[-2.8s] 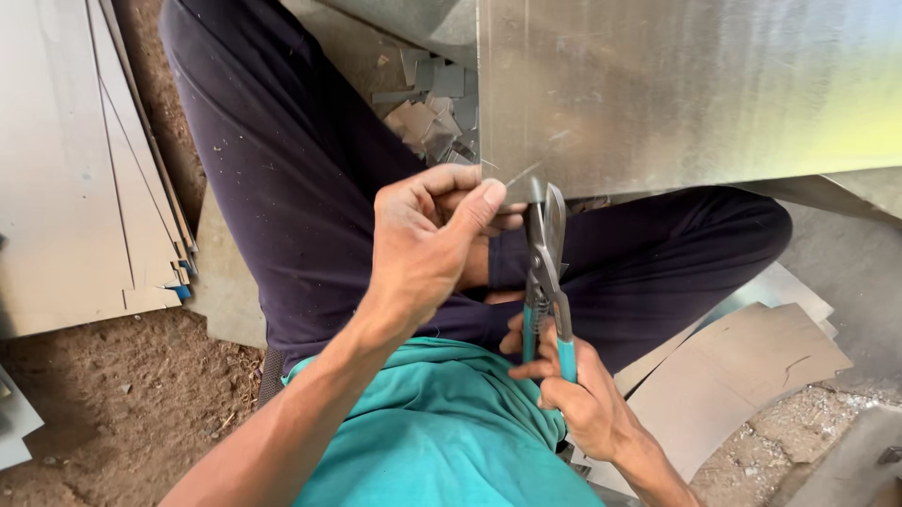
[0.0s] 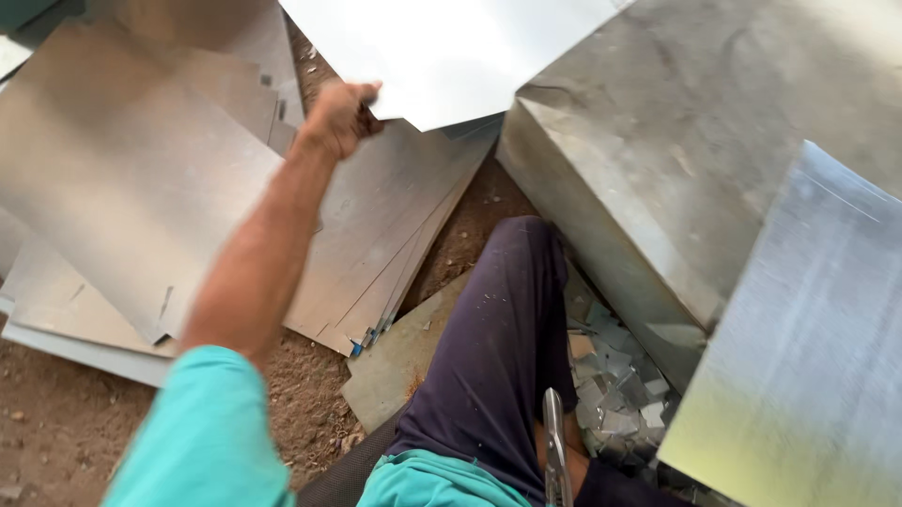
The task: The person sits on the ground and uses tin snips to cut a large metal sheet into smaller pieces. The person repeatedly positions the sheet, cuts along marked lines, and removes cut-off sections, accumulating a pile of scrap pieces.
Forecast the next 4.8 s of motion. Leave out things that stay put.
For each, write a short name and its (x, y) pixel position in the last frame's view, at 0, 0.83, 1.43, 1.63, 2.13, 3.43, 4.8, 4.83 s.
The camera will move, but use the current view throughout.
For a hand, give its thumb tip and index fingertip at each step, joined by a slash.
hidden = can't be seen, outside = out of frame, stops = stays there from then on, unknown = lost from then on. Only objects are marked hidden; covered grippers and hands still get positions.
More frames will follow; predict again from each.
tin snips with teal handles: hidden (621, 435) outside outside outside outside outside outside
large scribed metal sheet: (796, 352) (796, 352) (796, 352) (796, 352) (796, 352) (835, 488) (658, 378) (658, 378)
smaller notched metal sheet: (451, 49) (628, 468) outside outside stops

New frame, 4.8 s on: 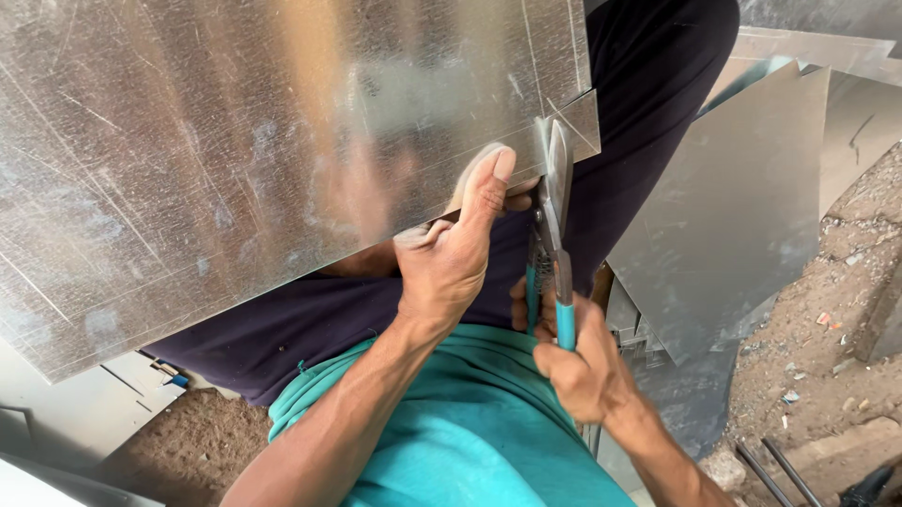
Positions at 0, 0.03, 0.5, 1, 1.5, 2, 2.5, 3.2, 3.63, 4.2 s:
tin snips with teal handles: (550, 232) (551, 230) (582, 211) (589, 228) (486, 253) (453, 229) (512, 238) (576, 215) (584, 206) (549, 204)
large scribed metal sheet: (282, 148) (280, 149) (250, 131) (258, 108) (453, 33) (367, 58) (444, 48) (319, 101) (315, 110) (209, 104)
left hand: (504, 180)/(506, 158) (505, 182)/(508, 159) (492, 130)/(476, 123) (333, 213)/(344, 204) (316, 211)/(330, 195) (309, 217)/(326, 202) (264, 68)/(316, 144) (545, 131)/(539, 113) (555, 118)/(551, 104) (417, 184)/(424, 166)
right hand: (551, 351)/(523, 305) (552, 349)/(524, 310) (606, 295)/(604, 276) (584, 312)/(578, 302) (517, 384)/(477, 328) (490, 352)/(462, 319) (552, 346)/(513, 311) (558, 331)/(534, 266) (571, 286)/(563, 278) (576, 296)/(570, 291)

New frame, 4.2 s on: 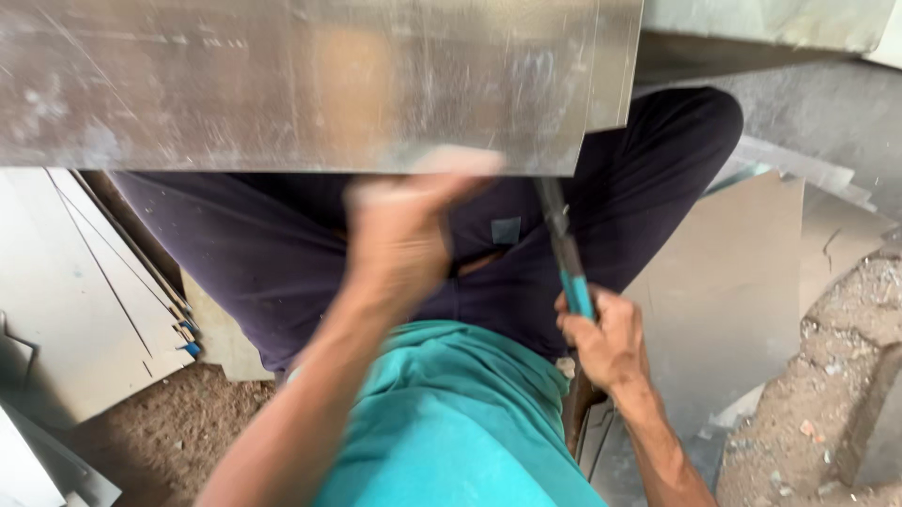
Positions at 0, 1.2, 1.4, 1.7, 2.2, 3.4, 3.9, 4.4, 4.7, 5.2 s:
tin snips with teal handles: (561, 237) (456, 220) (466, 216) (479, 228) (564, 253) (544, 250) (493, 256) (465, 225) (481, 227) (585, 257)
large scribed metal sheet: (310, 85) (425, 41) (420, 39) (459, 44) (370, 107) (319, 107) (513, 48) (437, 49) (453, 50) (345, 54)
left hand: (460, 183)/(467, 171) (332, 167)/(343, 163) (327, 161)/(340, 163) (270, 33)/(309, 86) (542, 172)/(547, 166) (388, 176)/(399, 187) (366, 171)/(371, 162) (352, 169)/(359, 169) (358, 142)/(356, 163) (496, 145)/(501, 163)
right hand: (574, 323)/(569, 319) (475, 331)/(443, 288) (485, 316)/(467, 313) (509, 326)/(495, 318) (544, 355)/(525, 299) (561, 334)/(557, 332) (509, 368)/(480, 314) (471, 333)/(453, 296) (488, 324)/(475, 318) (556, 349)/(537, 300)

